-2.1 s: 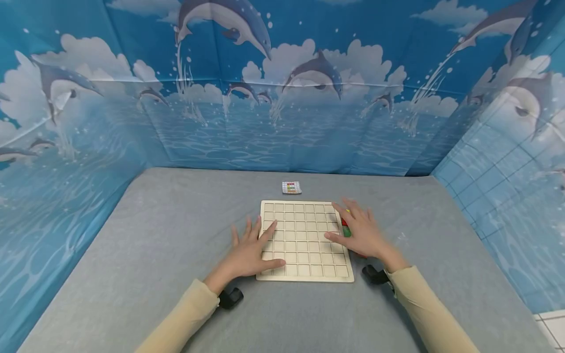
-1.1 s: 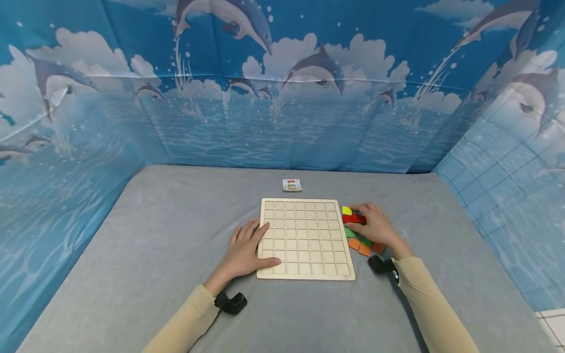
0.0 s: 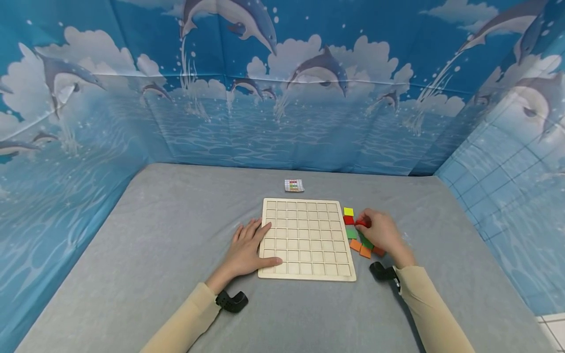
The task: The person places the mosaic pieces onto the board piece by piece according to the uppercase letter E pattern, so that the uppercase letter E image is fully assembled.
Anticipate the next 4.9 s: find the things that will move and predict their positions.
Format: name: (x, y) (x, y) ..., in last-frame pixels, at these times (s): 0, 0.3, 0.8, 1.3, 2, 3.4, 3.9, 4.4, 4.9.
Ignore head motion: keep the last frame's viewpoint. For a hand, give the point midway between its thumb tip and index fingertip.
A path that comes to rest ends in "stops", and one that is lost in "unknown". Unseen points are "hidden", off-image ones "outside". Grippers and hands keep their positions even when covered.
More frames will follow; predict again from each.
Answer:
red square tile: (361, 223) (356, 218) (326, 215) (298, 214) (294, 213) stops
right hand: (366, 225) (361, 221) (332, 216) (308, 213) (302, 211) (304, 218) (332, 216) (347, 222) (350, 220)

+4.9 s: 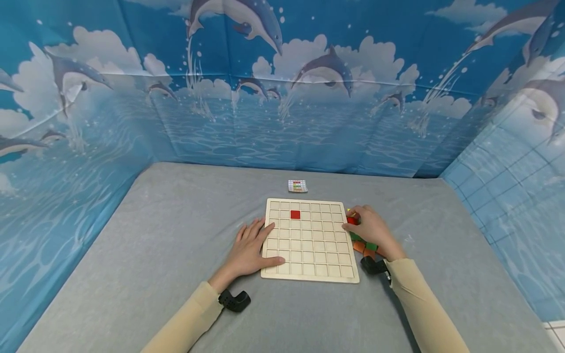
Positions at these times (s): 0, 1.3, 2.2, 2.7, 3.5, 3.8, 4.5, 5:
red square tile: (352, 221) (356, 224) (317, 216) (306, 216) stops
right hand: (354, 221) (362, 226) (328, 215) (316, 214) (318, 218) (327, 221) (371, 220) (383, 227)

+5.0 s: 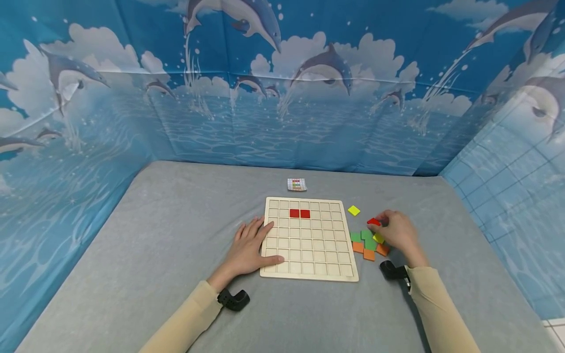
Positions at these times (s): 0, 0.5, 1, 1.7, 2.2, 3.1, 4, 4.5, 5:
red square tile: (373, 223) (374, 222) (369, 219) (331, 214) (318, 215) stops
right hand: (382, 225) (383, 224) (378, 221) (341, 214) (328, 214) (327, 212) (325, 216) (337, 211) (359, 210)

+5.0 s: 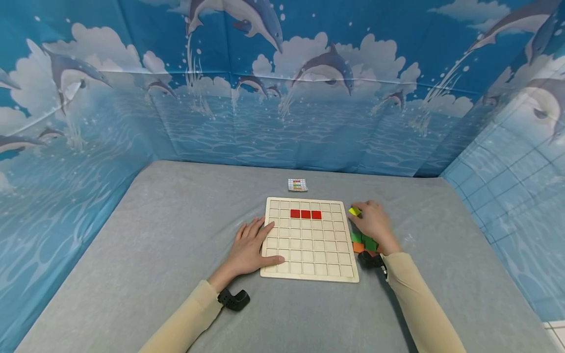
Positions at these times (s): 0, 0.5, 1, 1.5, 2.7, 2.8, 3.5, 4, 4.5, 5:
yellow square tile: (354, 211) (355, 216) (355, 216) (356, 219) (309, 223) (305, 223) (295, 223) stops
right hand: (360, 210) (361, 216) (365, 217) (366, 219) (320, 223) (316, 222) (305, 220) (307, 224) (313, 229) (345, 236)

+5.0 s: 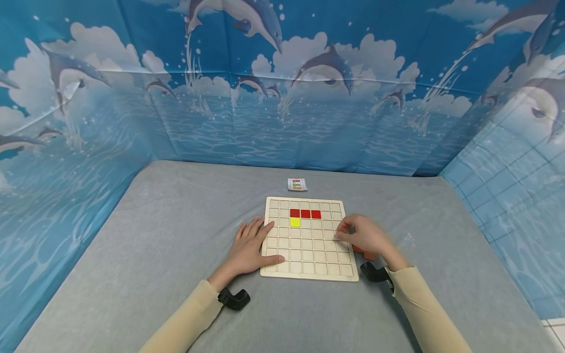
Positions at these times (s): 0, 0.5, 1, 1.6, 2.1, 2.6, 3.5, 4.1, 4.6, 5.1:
green square tile: (356, 237) (356, 237) (356, 237) (356, 236) (356, 236) (357, 236) (333, 228) (303, 232) (295, 234) (295, 233)
right hand: (345, 236) (361, 240) (362, 240) (364, 238) (363, 239) (364, 237) (343, 229) (314, 232) (306, 233) (307, 232)

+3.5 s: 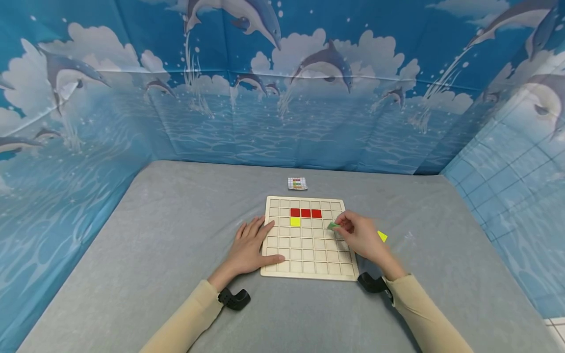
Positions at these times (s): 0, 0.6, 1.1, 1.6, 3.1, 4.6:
green square tile: (333, 227) (303, 230) (295, 233) stops
right hand: (343, 228) (314, 231) (305, 232) (307, 231) (338, 239) (373, 237)

